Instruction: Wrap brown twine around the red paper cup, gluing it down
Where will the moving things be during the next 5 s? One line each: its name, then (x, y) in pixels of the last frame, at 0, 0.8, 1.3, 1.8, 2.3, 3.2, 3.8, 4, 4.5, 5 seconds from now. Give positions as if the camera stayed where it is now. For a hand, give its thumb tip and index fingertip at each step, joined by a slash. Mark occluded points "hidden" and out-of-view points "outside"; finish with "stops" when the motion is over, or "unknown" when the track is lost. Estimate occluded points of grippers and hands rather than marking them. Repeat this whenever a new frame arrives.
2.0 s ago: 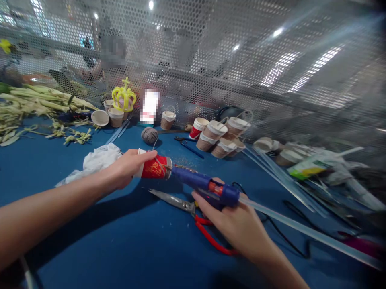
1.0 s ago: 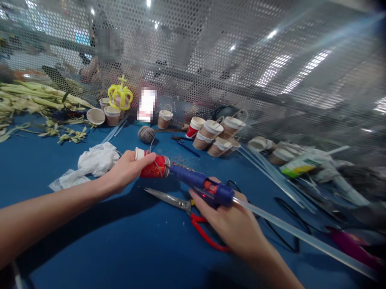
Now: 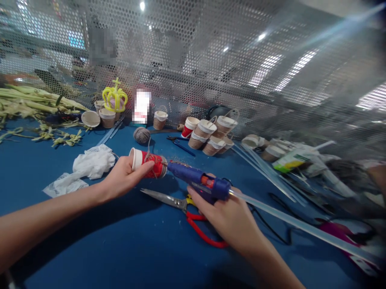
red paper cup: (150, 164) (150, 166) (150, 165) (148, 164) (145, 162) (152, 167) (148, 163) (149, 165) (158, 180) (155, 183)
blue hot glue gun: (201, 180) (203, 177) (203, 180) (197, 184) (192, 187) (205, 177) (203, 151) (198, 157) (209, 163) (209, 163)
strand of brown twine: (150, 158) (152, 161) (151, 158) (149, 157) (146, 156) (152, 159) (149, 159) (150, 159) (154, 164) (173, 165)
left hand: (155, 163)/(157, 172) (152, 176)/(157, 180) (153, 164)/(156, 171) (151, 156)/(152, 166) (148, 151)/(147, 162) (155, 168)/(158, 175) (152, 156)/(148, 168) (153, 160)/(146, 172) (162, 179)/(156, 191) (163, 174)/(155, 183)
right hand: (197, 187)/(186, 191) (210, 191)/(185, 188) (205, 194)/(183, 192) (196, 189)/(184, 196) (187, 195)/(191, 202) (198, 190)/(187, 189) (198, 156)/(200, 164) (194, 158)/(197, 167) (160, 150)/(150, 176) (171, 146)/(172, 154)

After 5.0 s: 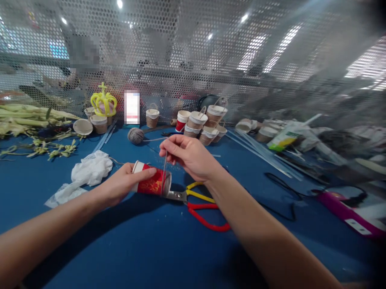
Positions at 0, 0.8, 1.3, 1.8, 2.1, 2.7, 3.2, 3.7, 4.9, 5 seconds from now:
strand of brown twine: (166, 161) (170, 163) (171, 163) (169, 165) (166, 164) (162, 158) (162, 159) (163, 158) (146, 155) (146, 157)
left hand: (158, 170)/(152, 180) (161, 178)/(155, 184) (160, 181)/(158, 187) (159, 182)/(159, 186) (158, 179)/(158, 183) (152, 165)/(155, 167) (153, 163)/(153, 165) (152, 162)/(154, 167) (151, 154)/(160, 165) (155, 162)/(161, 166)
right hand: (162, 143)/(164, 150) (166, 138)/(170, 146) (165, 143)/(169, 151) (162, 152)/(166, 158) (159, 156)/(164, 162) (156, 162)/(160, 163) (162, 168)/(160, 166) (158, 166)/(161, 168) (173, 185)/(177, 188) (173, 184)/(176, 184)

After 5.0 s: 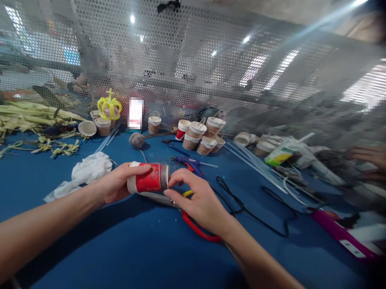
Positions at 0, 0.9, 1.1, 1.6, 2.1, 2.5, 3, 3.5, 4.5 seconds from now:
red paper cup: (148, 177) (151, 189) (149, 187) (148, 178) (142, 170) stops
blue hot glue gun: (192, 164) (192, 164) (192, 164) (195, 150) (180, 173) (172, 176) (172, 177) (174, 183) hidden
strand of brown twine: (145, 161) (146, 172) (146, 170) (145, 165) (142, 160) (142, 160) (142, 160) (142, 161) (146, 162)
left hand: (154, 166)/(159, 171) (158, 178)/(157, 183) (157, 179)/(157, 183) (154, 171)/(153, 176) (149, 165)/(147, 173) (150, 164)/(151, 169) (149, 165)/(150, 169) (147, 162)/(149, 167) (150, 168)/(152, 173)
right hand: (168, 189)/(172, 189) (194, 158)/(191, 156) (204, 156)/(203, 160) (193, 162)/(195, 158) (178, 187)/(180, 194) (177, 185)/(177, 190) (178, 187)/(177, 191) (177, 196)/(178, 196) unknown

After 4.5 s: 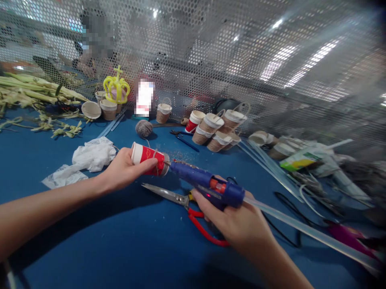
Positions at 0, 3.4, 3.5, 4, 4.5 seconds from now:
blue hot glue gun: hidden (216, 183) (216, 182) (220, 153) (196, 155)
strand of brown twine: (155, 153) (161, 160) (158, 156) (154, 154) (158, 158)
left hand: (159, 161)/(160, 166) (159, 173)/(154, 180) (159, 169)/(155, 175) (157, 162)/(153, 168) (159, 169)/(151, 178)

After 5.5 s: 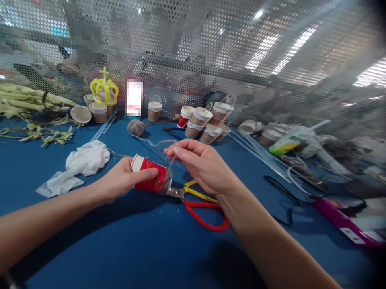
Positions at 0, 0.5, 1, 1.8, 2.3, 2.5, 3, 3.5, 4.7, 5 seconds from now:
red paper cup: (151, 175) (152, 176) (154, 179) (154, 177) (155, 177) (154, 177) (150, 166) (147, 166) stops
strand of brown twine: (173, 161) (174, 163) (174, 162) (171, 164) (169, 164) (169, 164) (170, 154) (142, 149) (145, 156) (145, 156)
left hand: (159, 172)/(155, 178) (159, 173)/(156, 178) (162, 180)/(161, 183) (159, 187)/(158, 191) (160, 188)/(162, 193) (160, 183)/(159, 188) (156, 169)/(161, 166) (152, 153)/(158, 161) (155, 160)/(154, 165) (155, 160)/(153, 165)
right hand: (173, 150)/(173, 153) (176, 149)/(176, 155) (174, 147)/(175, 153) (167, 156)/(168, 162) (166, 159)/(167, 164) (165, 160)/(166, 165) (173, 146)/(172, 161) (165, 162)/(169, 168) (201, 141)/(204, 149) (194, 162)/(199, 163)

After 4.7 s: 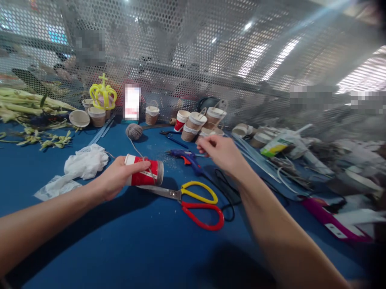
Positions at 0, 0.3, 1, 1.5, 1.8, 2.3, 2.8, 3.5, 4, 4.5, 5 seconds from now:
red paper cup: (145, 171) (145, 171) (140, 163) (141, 164) (140, 163) (140, 163) (138, 163) (139, 166) (138, 164) (139, 164) (142, 164)
blue hot glue gun: (188, 157) (187, 157) (191, 167) (189, 172) (188, 173) (188, 175) (184, 179) (183, 179) (182, 182) (184, 182) (187, 178)
strand of brown twine: (144, 159) (144, 158) (138, 153) (139, 154) (138, 153) (138, 152) (136, 151) (136, 153) (135, 152) (136, 152) (141, 155)
left hand: (153, 162)/(152, 167) (153, 162)/(151, 167) (150, 157)/(150, 160) (150, 158)/(153, 161) (149, 157)/(151, 160) (149, 159)/(150, 161) (146, 154)/(146, 159) (145, 153)/(148, 158) (144, 153)/(145, 158) (145, 154)/(149, 158) (151, 159)/(154, 161)
right hand: (196, 145)/(199, 151) (190, 164)/(195, 166) (179, 179)/(186, 190) (182, 180)/(183, 190) (185, 182)/(182, 190) (185, 186)/(179, 187) (184, 184)/(180, 190) (184, 187)/(178, 189) (181, 190)/(180, 191) (182, 190)/(181, 191) (187, 182)/(184, 189)

